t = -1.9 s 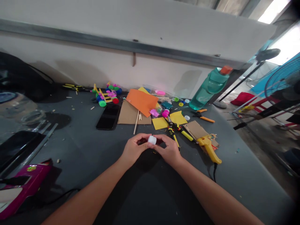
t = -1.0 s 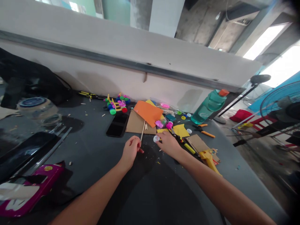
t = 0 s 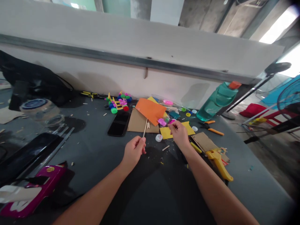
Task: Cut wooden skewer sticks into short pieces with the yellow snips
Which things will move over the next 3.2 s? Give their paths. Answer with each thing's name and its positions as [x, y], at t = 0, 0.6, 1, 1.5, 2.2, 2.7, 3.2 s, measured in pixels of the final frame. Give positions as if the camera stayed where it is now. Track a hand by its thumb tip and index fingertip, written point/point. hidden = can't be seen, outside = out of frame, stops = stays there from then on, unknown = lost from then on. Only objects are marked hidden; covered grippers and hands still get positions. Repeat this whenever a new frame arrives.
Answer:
white bottle cap: [159, 138] [159, 138] [159, 138] [159, 138] [152, 139] [151, 141] [150, 142]
left hand: [145, 139]/[144, 146] [149, 143]/[148, 145] [146, 141]/[142, 151] [143, 138]/[144, 140] [150, 144]/[148, 138] [148, 144]/[150, 137] [148, 145]/[152, 137]
right hand: [169, 124]/[170, 127] [178, 121]/[179, 126] [173, 122]/[172, 117] [156, 136]/[152, 134] [152, 144]/[152, 137] [154, 144]/[151, 139] [154, 146]/[151, 140]

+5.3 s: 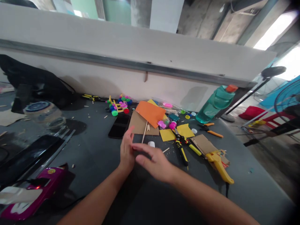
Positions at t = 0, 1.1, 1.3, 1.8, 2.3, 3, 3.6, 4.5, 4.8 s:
bunch of short skewer pieces: [149, 128] [151, 124] [154, 140] [156, 151] [155, 154] [157, 148] [158, 144] [160, 142] [168, 137]
right hand: [138, 156]/[133, 142] [150, 129]/[151, 124] [155, 145]/[154, 135] [155, 159]/[154, 148] [155, 152]/[155, 153] [158, 149]/[160, 152] [161, 141]/[162, 146] [163, 140]/[162, 143] [166, 133]/[165, 136]

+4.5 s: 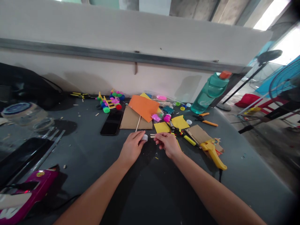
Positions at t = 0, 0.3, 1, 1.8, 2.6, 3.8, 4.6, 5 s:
long wooden skewer: [138, 124] [138, 124] [135, 126] [136, 112] [158, 129] [143, 115] [129, 115] [130, 115]
bunch of short skewer pieces: [153, 136] [160, 131] [150, 126] [140, 122] stops
short wooden stick piece: [159, 143] [159, 143] [159, 143] [156, 142] [151, 148] [142, 145] [144, 122] [143, 122]
left hand: [144, 140]/[146, 132] [141, 139]/[146, 133] [132, 137]/[130, 137] [130, 136]/[133, 139] [150, 147]/[151, 152] [139, 141]/[140, 144] [131, 136]/[134, 139] [132, 136]/[134, 139]
right hand: [155, 134]/[155, 137] [159, 127]/[157, 129] [141, 124]/[141, 124] [159, 143]/[159, 144] [152, 145]/[154, 144] [144, 147]/[146, 146] [144, 122]/[146, 123] [145, 121]/[146, 122]

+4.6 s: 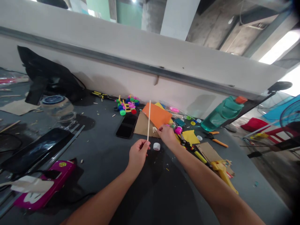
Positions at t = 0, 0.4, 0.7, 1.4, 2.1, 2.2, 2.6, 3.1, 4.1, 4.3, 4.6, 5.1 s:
long wooden skewer: [149, 121] [150, 122] [150, 122] [150, 122] [150, 122] [150, 122] [150, 122] [156, 122] [164, 128] [166, 129] [167, 127] [167, 125]
left hand: [149, 142]/[150, 145] [149, 142]/[150, 145] [150, 142]/[150, 145] [150, 142]/[150, 145] [150, 141]/[150, 144] [150, 141]/[150, 144] [150, 141]/[151, 144] [153, 143]/[154, 148] [161, 150]/[161, 155] [160, 149]/[160, 155] [160, 148]/[160, 153] [161, 149]/[161, 152]
right hand: [158, 130]/[159, 131] [159, 129]/[159, 131] [158, 132]/[158, 132] [160, 131]/[160, 132] [199, 129]/[196, 128] [203, 129]/[200, 128] [196, 129]/[196, 126] [163, 131]/[160, 130] [164, 149]/[163, 148] [161, 149]/[162, 146] [160, 142]/[159, 146] [160, 142]/[159, 146]

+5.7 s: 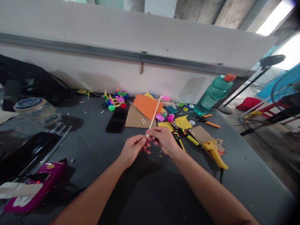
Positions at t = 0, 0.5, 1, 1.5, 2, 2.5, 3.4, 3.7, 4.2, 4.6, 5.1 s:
long wooden skewer: [154, 116] [156, 109] [157, 112] [158, 113] [158, 114] [157, 117] [157, 118] [151, 113] [155, 117] [155, 117] [157, 120]
yellow and black snips: [179, 139] [179, 139] [179, 139] [179, 139] [179, 139] [179, 139] [179, 139] [179, 139] [180, 138] [190, 143] [169, 161]
left hand: [148, 139]/[151, 140] [146, 139]/[148, 142] [145, 142]/[145, 148] [146, 140]/[146, 146] [145, 139]/[148, 143] [145, 139]/[146, 145] [144, 139]/[143, 147] [142, 137]/[141, 146] [144, 139]/[142, 148] [142, 137]/[139, 148] [142, 137]/[137, 147]
right hand: [147, 131]/[146, 134] [145, 133]/[146, 136] [146, 137]/[143, 136] [147, 135]/[145, 134] [145, 135]/[143, 136] [148, 132]/[145, 132] [153, 127]/[150, 130] [190, 109]/[185, 112] [178, 145]/[187, 133] [188, 149]/[187, 140] [173, 177]/[165, 163]

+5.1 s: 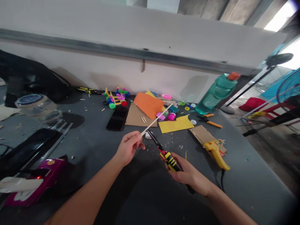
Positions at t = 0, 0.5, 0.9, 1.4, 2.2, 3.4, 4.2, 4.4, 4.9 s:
long wooden skewer: [157, 119] [161, 122] [161, 123] [162, 124] [163, 123] [163, 124] [175, 126] stops
yellow and black snips: [170, 160] [168, 162] [168, 162] [168, 163] [169, 162] [169, 162] [176, 159] [176, 159] [176, 156]
short skewer end piece: hidden hidden hidden hidden hidden hidden [137, 126] [140, 129] [138, 118]
left hand: [142, 135]/[137, 146] [146, 138]/[140, 148] [146, 138]/[140, 149] [146, 139]/[141, 148] [146, 138]/[140, 148] [146, 138]/[140, 147] [136, 129]/[136, 136] [138, 130]/[137, 137] [138, 121]/[137, 125]
right hand: [172, 176]/[165, 162] [171, 179]/[164, 165] [169, 180]/[164, 168] [171, 181]/[164, 167] [172, 179]/[163, 162] [172, 179]/[165, 166] [177, 174]/[173, 163] [178, 174]/[174, 164] [182, 175]/[178, 166]

